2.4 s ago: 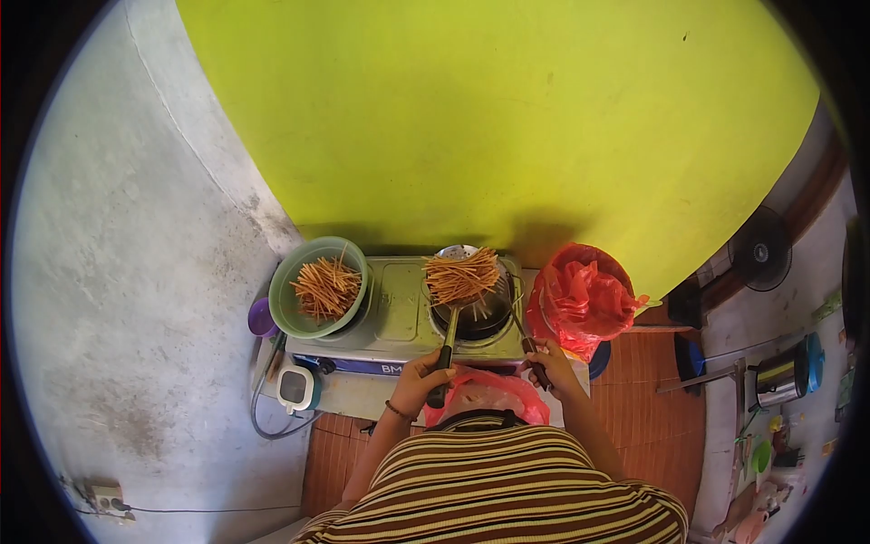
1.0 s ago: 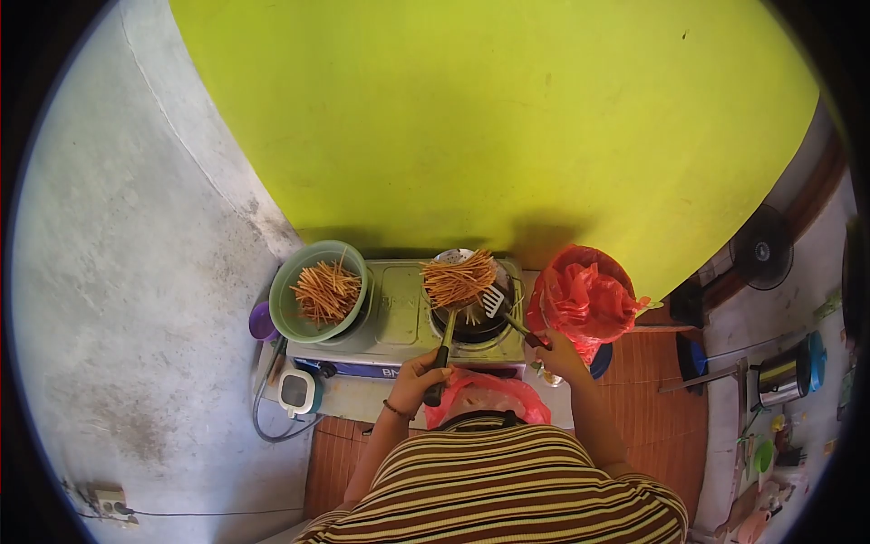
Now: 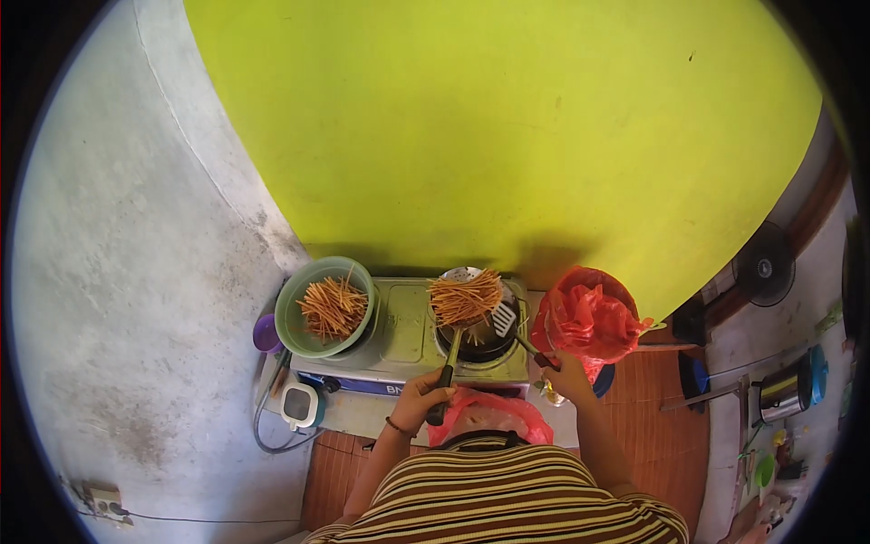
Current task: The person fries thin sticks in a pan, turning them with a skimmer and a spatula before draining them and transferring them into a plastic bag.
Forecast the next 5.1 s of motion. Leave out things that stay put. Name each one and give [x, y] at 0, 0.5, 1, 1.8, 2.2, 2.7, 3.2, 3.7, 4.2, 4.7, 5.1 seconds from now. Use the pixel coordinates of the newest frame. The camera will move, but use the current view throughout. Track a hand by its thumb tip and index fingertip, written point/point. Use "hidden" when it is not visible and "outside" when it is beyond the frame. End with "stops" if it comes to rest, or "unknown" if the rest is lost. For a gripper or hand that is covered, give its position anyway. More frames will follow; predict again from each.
metal skimmer with black handle: [457, 341] [455, 339] [455, 341] [439, 351] [457, 358] [466, 360] [467, 359] [467, 359] [460, 357] [451, 345] [455, 345]
slotted spatula with brown handle: [522, 341] [501, 346] [490, 342] [532, 332] [522, 321] [521, 336] [520, 336] [517, 334] [533, 330] [525, 338] [530, 331]
bunch of golden fried sticks: [465, 298] [464, 294] [466, 298] [446, 312] [469, 320] [477, 322] [478, 320] [477, 319] [471, 317] [464, 301] [467, 301]
left hand: [452, 389]/[456, 380] [451, 388]/[456, 375] [451, 390]/[455, 382] [444, 394]/[445, 391] [457, 405]/[460, 394] [468, 407]/[467, 403] [468, 406]/[468, 402] [469, 406]/[470, 402] [462, 402]/[462, 401] [452, 392]/[455, 384] [453, 394]/[456, 378]
right hand: [546, 370]/[545, 354] [532, 368]/[528, 360] [513, 374]/[513, 362] [564, 375]/[564, 359] [554, 359]/[549, 339] [554, 369]/[544, 351] [547, 374]/[543, 355] [544, 378]/[540, 359] [553, 371]/[555, 348] [548, 374]/[550, 354] [554, 368]/[556, 350]

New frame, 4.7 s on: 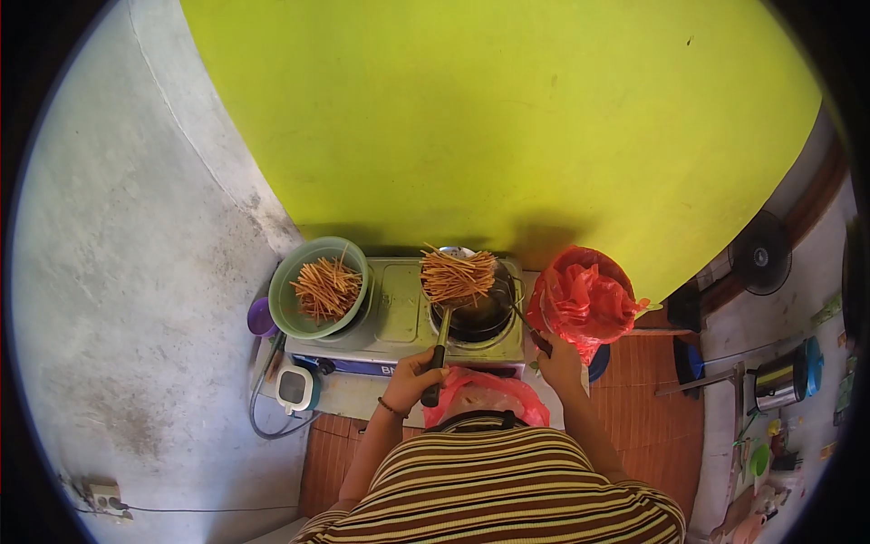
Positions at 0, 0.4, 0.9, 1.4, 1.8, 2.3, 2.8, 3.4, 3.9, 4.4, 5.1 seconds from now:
metal skimmer with black handle: [446, 321] [449, 322] [446, 319] [445, 316] [456, 320] [457, 321] [456, 317] [442, 316] [435, 330] [464, 334] [460, 332]
slotted spatula with brown handle: [521, 316] [525, 309] [521, 311] [498, 324] [490, 324] [489, 323] [482, 331] [522, 324] [533, 303] [522, 300] [493, 312]
bunch of golden fried sticks: [458, 276] [462, 277] [458, 274] [459, 272] [470, 276] [472, 278] [467, 273] [455, 275] [447, 288] [477, 295] [472, 291]
left hand: [447, 370]/[450, 362] [448, 371]/[451, 355] [447, 368]/[450, 352] [447, 363]/[450, 352] [453, 368]/[456, 349] [456, 370]/[460, 354] [458, 368]/[459, 359] [443, 370]/[443, 348] [438, 373]/[439, 365] [459, 384]/[463, 374] [464, 380]/[463, 370]
right hand: [544, 352]/[545, 332] [549, 346]/[552, 328] [547, 337]/[548, 323] [534, 347]/[530, 341] [520, 354]/[520, 342] [518, 356]/[519, 342] [517, 360]/[512, 352] [553, 354]/[549, 346] [570, 339]/[567, 326] [553, 341]/[550, 321] [516, 359]/[516, 332]

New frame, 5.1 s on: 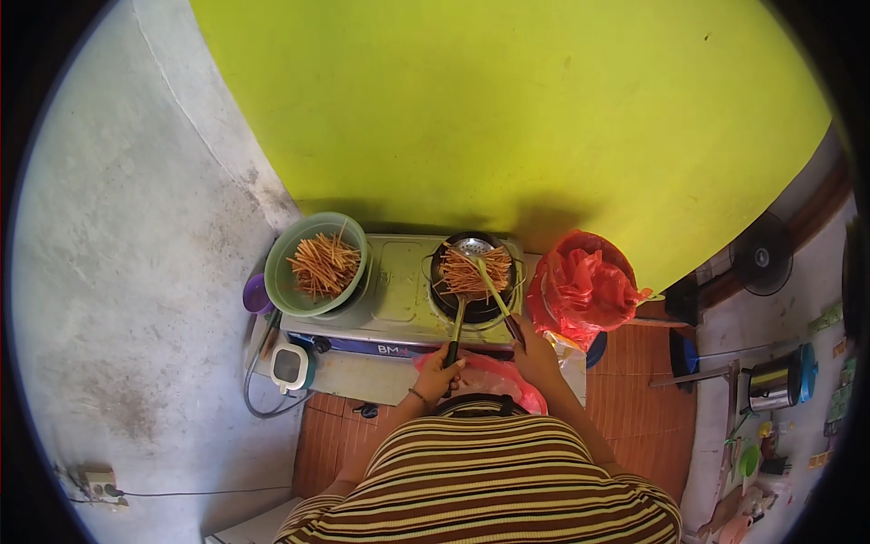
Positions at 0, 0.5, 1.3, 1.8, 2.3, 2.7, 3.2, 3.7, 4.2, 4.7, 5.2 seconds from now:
slotted spatula with brown handle: [495, 294] [499, 297] [497, 296] [502, 313] [512, 314] [504, 320] [522, 306] [520, 305] [515, 299] [505, 298] [503, 300]
right hand: [517, 342]/[518, 314] [515, 339]/[518, 317] [516, 338]/[519, 318] [544, 367]/[541, 342] [545, 358]/[545, 334] [540, 364]/[538, 341] [530, 343]/[535, 315] [531, 345]/[537, 317] [531, 344]/[536, 317] [525, 343]/[528, 314] [521, 346]/[526, 319]

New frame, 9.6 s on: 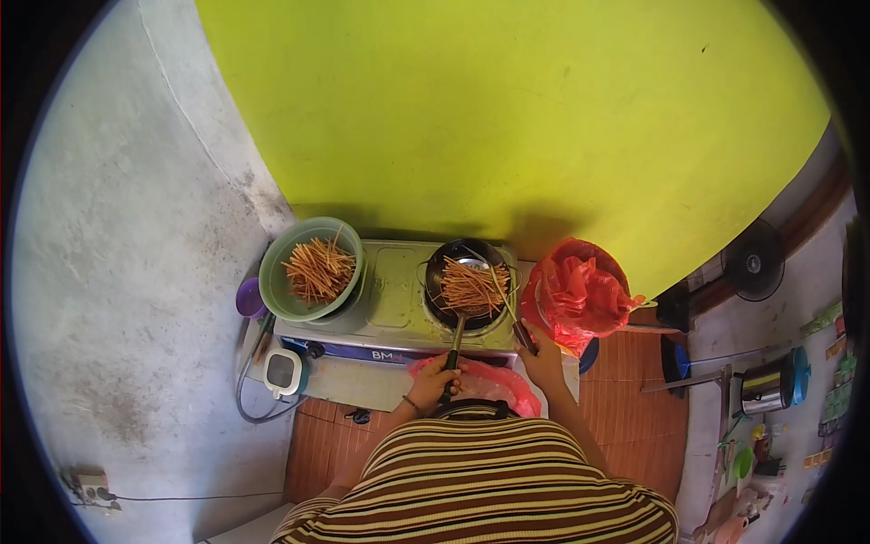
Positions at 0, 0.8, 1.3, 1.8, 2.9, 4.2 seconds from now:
metal skimmer with black handle: [459, 326] [459, 321] [453, 321] [452, 321] [455, 322] [275, 323]
slotted spatula with brown handle: [504, 299] [503, 303] [494, 316] [505, 331] [507, 304] [326, 289]
bunch of golden fried sticks: [473, 287] [471, 280] [463, 282] [462, 282] [464, 285] [301, 277]
left hand: [457, 372]/[461, 363] [457, 368]/[463, 361] [453, 366]/[458, 358] [450, 365]/[458, 358] [452, 366]/[461, 359] [292, 364]/[291, 349]
right hand: [519, 348]/[526, 320] [517, 348]/[522, 323] [527, 360]/[527, 331] [543, 372]/[539, 344] [538, 352]/[535, 326] [367, 317]/[358, 290]

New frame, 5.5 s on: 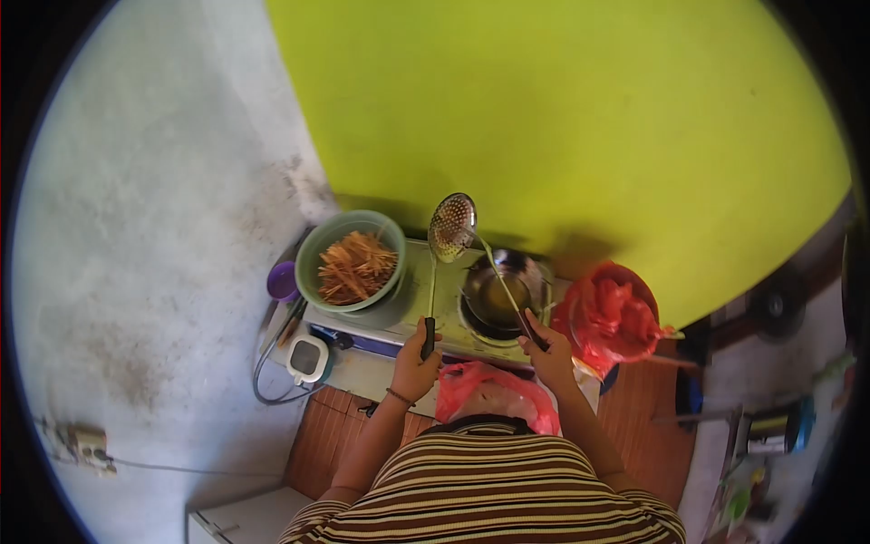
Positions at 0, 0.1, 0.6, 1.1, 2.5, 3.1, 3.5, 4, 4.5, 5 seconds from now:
metal skimmer with black handle: [434, 275] [469, 279] [498, 315] [509, 324] [489, 332] [491, 337] [487, 333] [482, 323] [479, 320] [480, 301]
slotted spatula with brown handle: [504, 286] [534, 295] [544, 321] [526, 327] [500, 335] [500, 341] [496, 338] [488, 329] [484, 324] [483, 308]
small bunch of pale raw sticks: hidden hidden hidden hidden hidden hidden hidden hidden [500, 375] [521, 299]
left hand: [437, 353]/[423, 316] [461, 354]/[451, 317] [492, 367]/[496, 349] [503, 363]/[506, 357] [479, 380]/[480, 364] [478, 382]/[480, 365] [472, 382]/[477, 368] [462, 368]/[468, 354] [459, 363]/[464, 350] [458, 349]/[464, 336]
right hand: [523, 345]/[528, 315] [546, 355]/[554, 327] [554, 372]/[561, 347] [504, 371]/[520, 342] [489, 399]/[491, 397] [492, 398]/[496, 397] [485, 403]/[488, 398] [483, 398]/[487, 396] [506, 364]/[506, 361] [543, 297]/[541, 295]

